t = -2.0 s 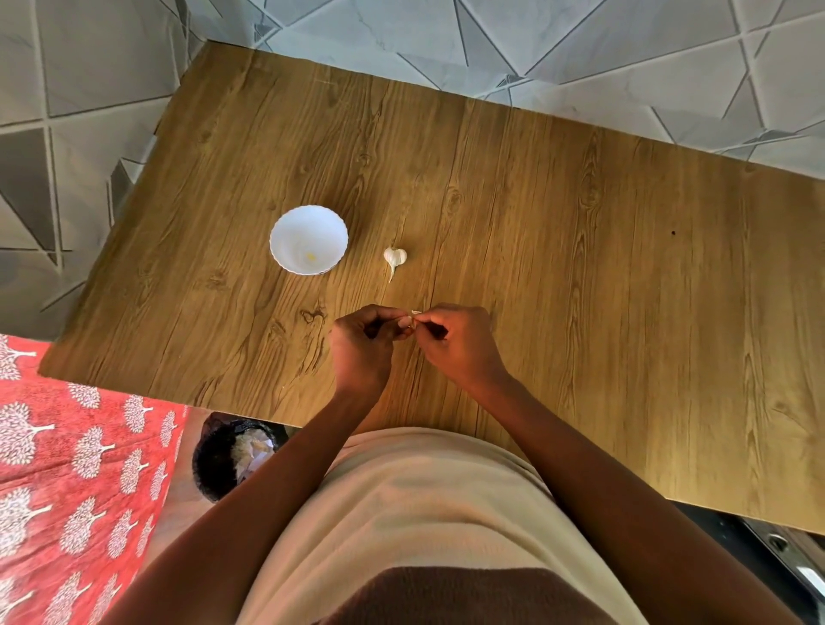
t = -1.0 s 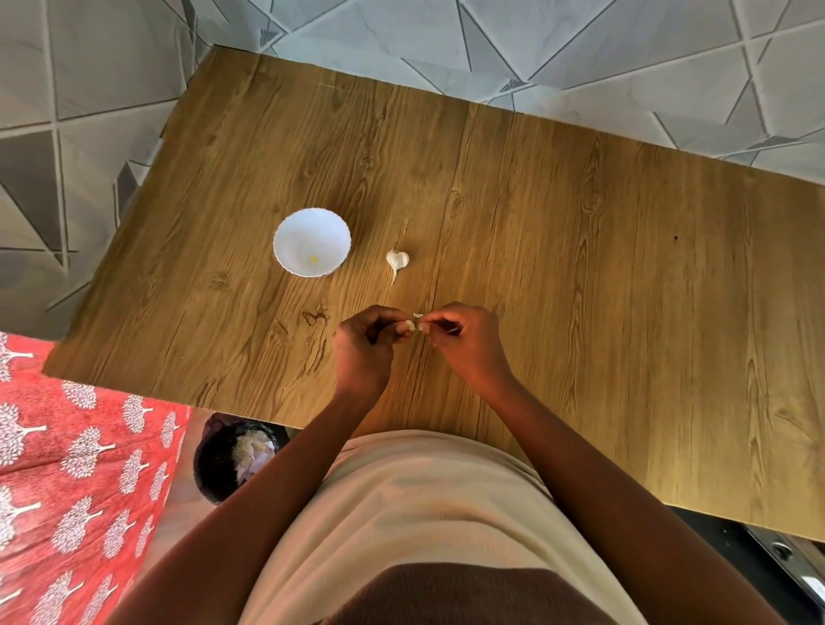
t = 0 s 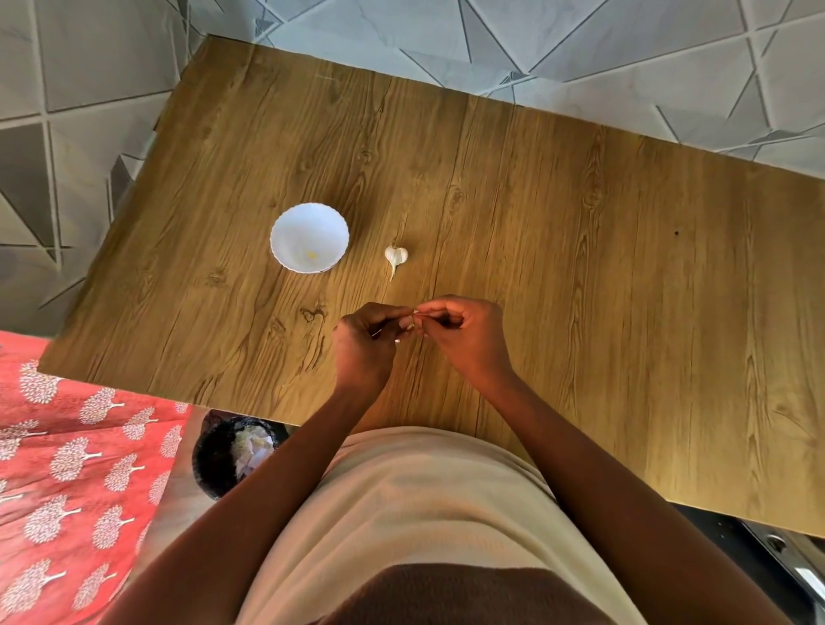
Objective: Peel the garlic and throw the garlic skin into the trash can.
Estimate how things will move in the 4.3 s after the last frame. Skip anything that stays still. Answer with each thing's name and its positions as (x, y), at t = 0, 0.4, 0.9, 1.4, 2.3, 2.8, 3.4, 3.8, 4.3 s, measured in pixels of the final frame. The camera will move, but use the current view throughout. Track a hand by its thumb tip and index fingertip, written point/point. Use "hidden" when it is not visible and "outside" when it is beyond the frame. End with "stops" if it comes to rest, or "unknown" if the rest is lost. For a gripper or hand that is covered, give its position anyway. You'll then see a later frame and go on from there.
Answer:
garlic clove: (410, 321) (411, 321) (413, 323) (413, 326) (410, 333) (408, 327) (408, 326) (403, 325) (372, 317)
left hand: (404, 322)/(407, 312) (407, 321)/(407, 314) (412, 326)/(414, 316) (417, 331)/(407, 311) (412, 341)/(406, 327) (411, 336)/(399, 322) (410, 334)/(396, 320) (405, 331)/(392, 315) (366, 325)/(359, 306)
right hand: (423, 318)/(421, 305) (418, 322)/(419, 311) (415, 327)/(424, 315) (418, 326)/(427, 314) (443, 332)/(426, 316) (424, 324)/(415, 315) (415, 328)/(413, 317) (417, 324)/(410, 321) (421, 331)/(421, 326)

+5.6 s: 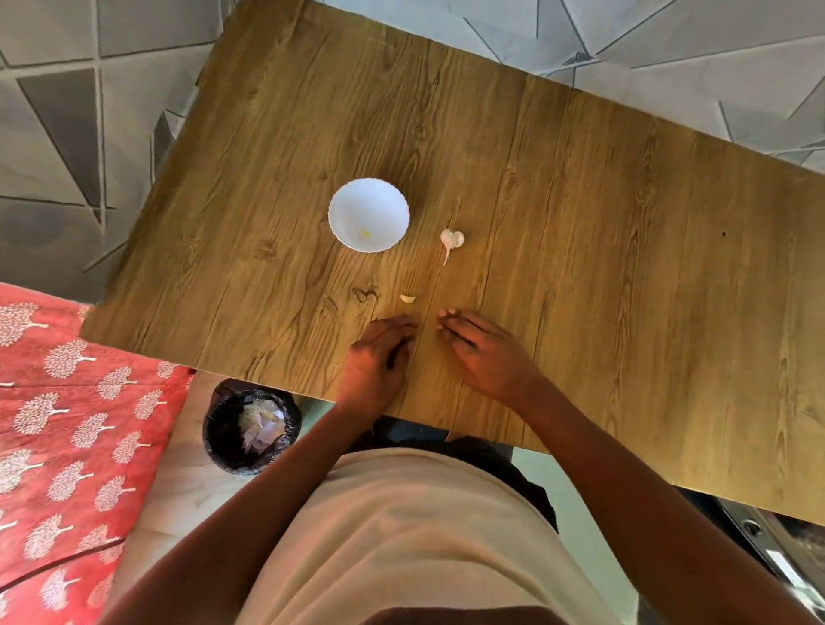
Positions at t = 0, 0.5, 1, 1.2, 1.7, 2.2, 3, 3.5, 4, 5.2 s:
garlic skin scraps: hidden hidden (416, 336) (413, 337) (406, 338) (372, 340) (357, 359) (281, 458) (193, 478) hidden
left hand: (405, 344)/(413, 328) (405, 347)/(414, 326) (417, 337)/(417, 318) (402, 327)/(416, 316) (396, 295)/(450, 290) (361, 296)/(408, 287) (333, 318)/(382, 301) (245, 423)/(284, 389) (151, 463)/(189, 428) (201, 439)/(217, 425)
right hand: (459, 353)/(445, 326) (448, 360)/(448, 318) (467, 369)/(461, 357) (451, 354)/(442, 344) (421, 333)/(417, 338) (475, 324)/(470, 303) (458, 327)/(448, 330) (344, 408)/(334, 409) (189, 473)/(177, 470) (232, 422)/(238, 422)

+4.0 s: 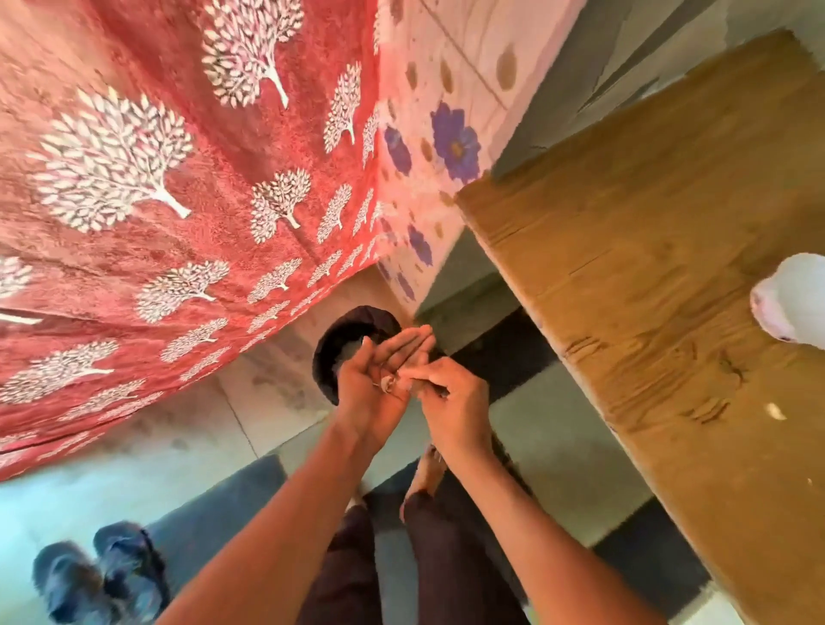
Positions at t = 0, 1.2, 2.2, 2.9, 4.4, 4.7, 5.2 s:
garlic clove: (775, 411) (775, 411) (775, 411) outside (766, 312) stops
left hand: (374, 339)/(420, 338) (336, 340)/(352, 340) (706, 484)/(735, 481) (822, 388)/outside (818, 392)/outside (817, 393)/outside (812, 418)/outside
right hand: (411, 380)/(408, 369) (362, 347)/(361, 350) (785, 541)/(781, 526) outside outside outside outside

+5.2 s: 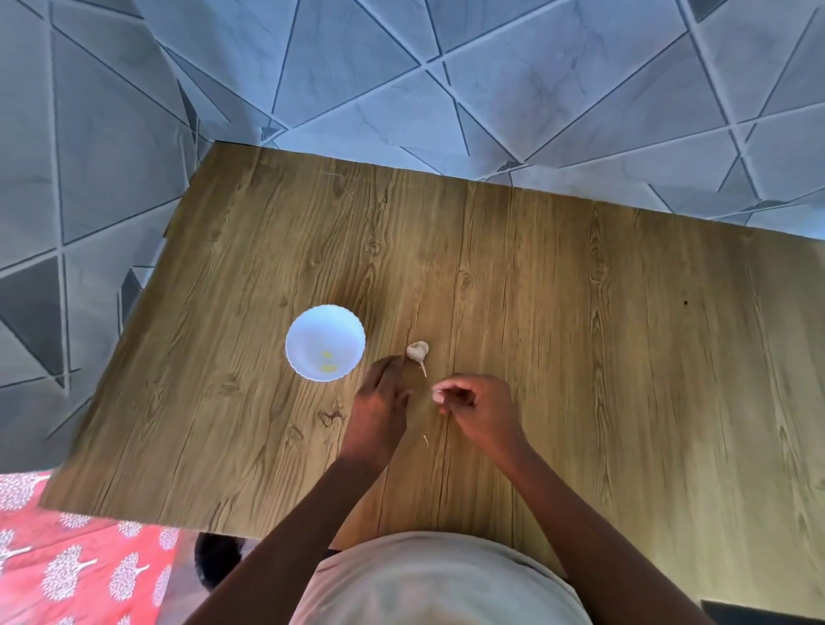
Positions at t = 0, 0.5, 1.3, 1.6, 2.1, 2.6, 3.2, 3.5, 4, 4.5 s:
garlic clove: (438, 396) (425, 437) (425, 430) (426, 425) (437, 427) (425, 429) (427, 431) (427, 433) (426, 427) (428, 426)
left hand: (400, 395)/(407, 363) (393, 431)/(397, 412) (393, 429)/(396, 410) (409, 435)/(416, 408) (430, 427)/(435, 425) (420, 429)/(428, 427) (411, 428)/(424, 431) (411, 432)/(425, 439) (424, 432)/(428, 422) (420, 425)/(424, 417)
right hand: (438, 396)/(434, 390) (423, 436)/(432, 434) (431, 406)/(438, 393) (421, 428)/(428, 425) (447, 425)/(438, 425) (458, 419)/(447, 430) (435, 431)/(426, 427) (435, 434)/(431, 432) (437, 430)/(428, 421) (436, 427)/(427, 417)

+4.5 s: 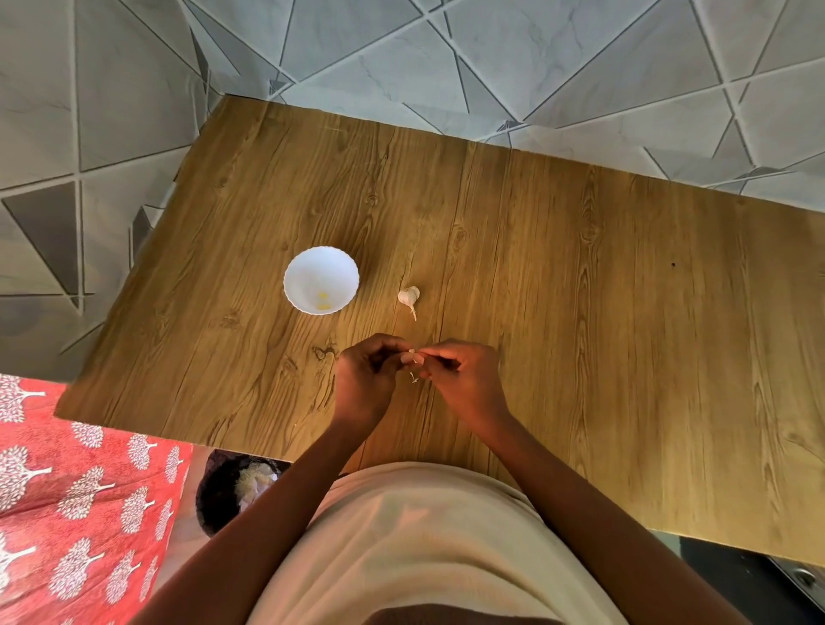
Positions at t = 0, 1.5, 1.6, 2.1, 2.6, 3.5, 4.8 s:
left hand: (406, 357)/(410, 348) (393, 353)/(408, 349) (393, 353)/(407, 349) (386, 351)/(403, 346) (382, 352)/(400, 346) (393, 353)/(402, 347) (393, 363)/(394, 356)

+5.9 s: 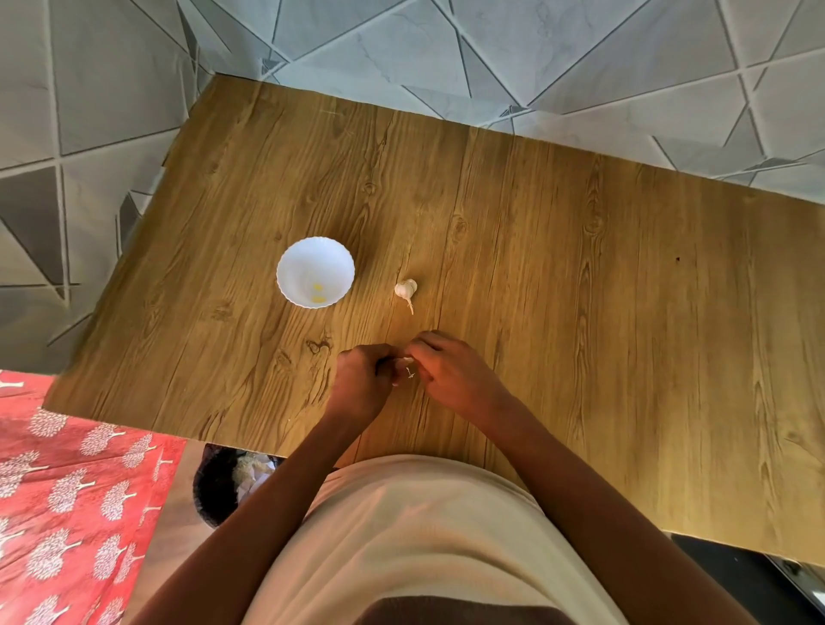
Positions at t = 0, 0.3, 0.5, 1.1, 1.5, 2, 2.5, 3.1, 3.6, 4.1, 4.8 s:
left hand: (395, 359)/(403, 363) (404, 369)/(405, 353) (405, 364)/(408, 357) (394, 359)/(395, 347) (401, 365)/(399, 349) (403, 365)/(401, 348) (406, 364)/(406, 352) (397, 359)/(398, 346) (399, 354)/(397, 349) (387, 355)/(388, 355) (392, 349)/(386, 350)
right hand: (423, 367)/(407, 354) (413, 358)/(410, 347) (416, 363)/(414, 341) (422, 367)/(416, 365) (424, 357)/(412, 349) (414, 356)/(413, 345) (413, 359)/(417, 349) (423, 362)/(421, 354) (406, 362)/(404, 344) (419, 363)/(411, 351) (408, 354)/(405, 344)

